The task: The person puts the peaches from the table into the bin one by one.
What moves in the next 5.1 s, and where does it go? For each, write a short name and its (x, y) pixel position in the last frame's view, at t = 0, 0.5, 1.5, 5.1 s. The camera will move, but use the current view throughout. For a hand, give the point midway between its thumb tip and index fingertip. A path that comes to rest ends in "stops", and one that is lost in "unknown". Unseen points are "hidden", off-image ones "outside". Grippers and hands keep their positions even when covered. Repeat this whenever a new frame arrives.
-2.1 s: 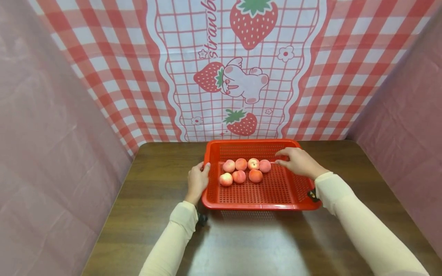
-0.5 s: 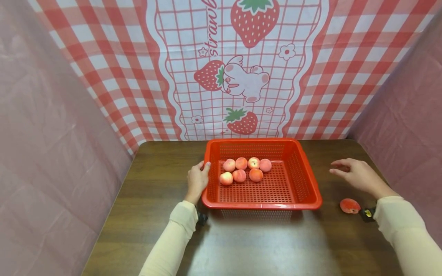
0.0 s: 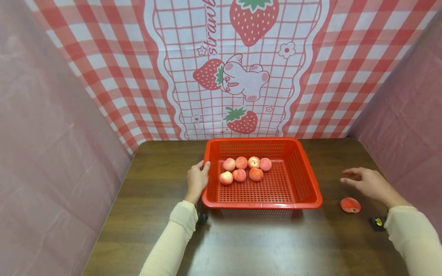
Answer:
right hand: (343, 176) (351, 186) (356, 198) (351, 204)

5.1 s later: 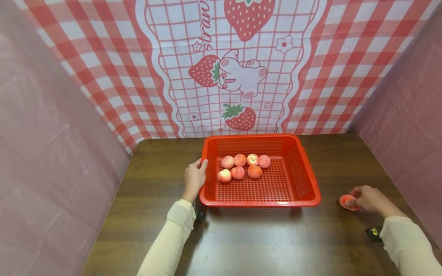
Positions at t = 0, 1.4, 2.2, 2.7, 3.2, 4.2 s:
red-orange peach: (349, 202) (346, 180) (337, 163) (325, 156) (313, 153) (288, 157)
right hand: (351, 200) (347, 178) (338, 161) (326, 155) (314, 151) (289, 157)

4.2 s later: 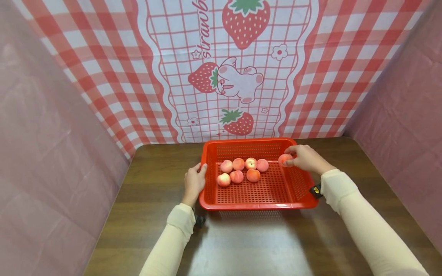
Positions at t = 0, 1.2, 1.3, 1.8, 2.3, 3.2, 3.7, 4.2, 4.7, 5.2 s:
red-orange peach: (286, 160) (275, 170) (275, 171) (273, 175) stops
right hand: (287, 160) (276, 167) (276, 168) (274, 172) (272, 175) (274, 178) (276, 178) (276, 178) (275, 178) (273, 176)

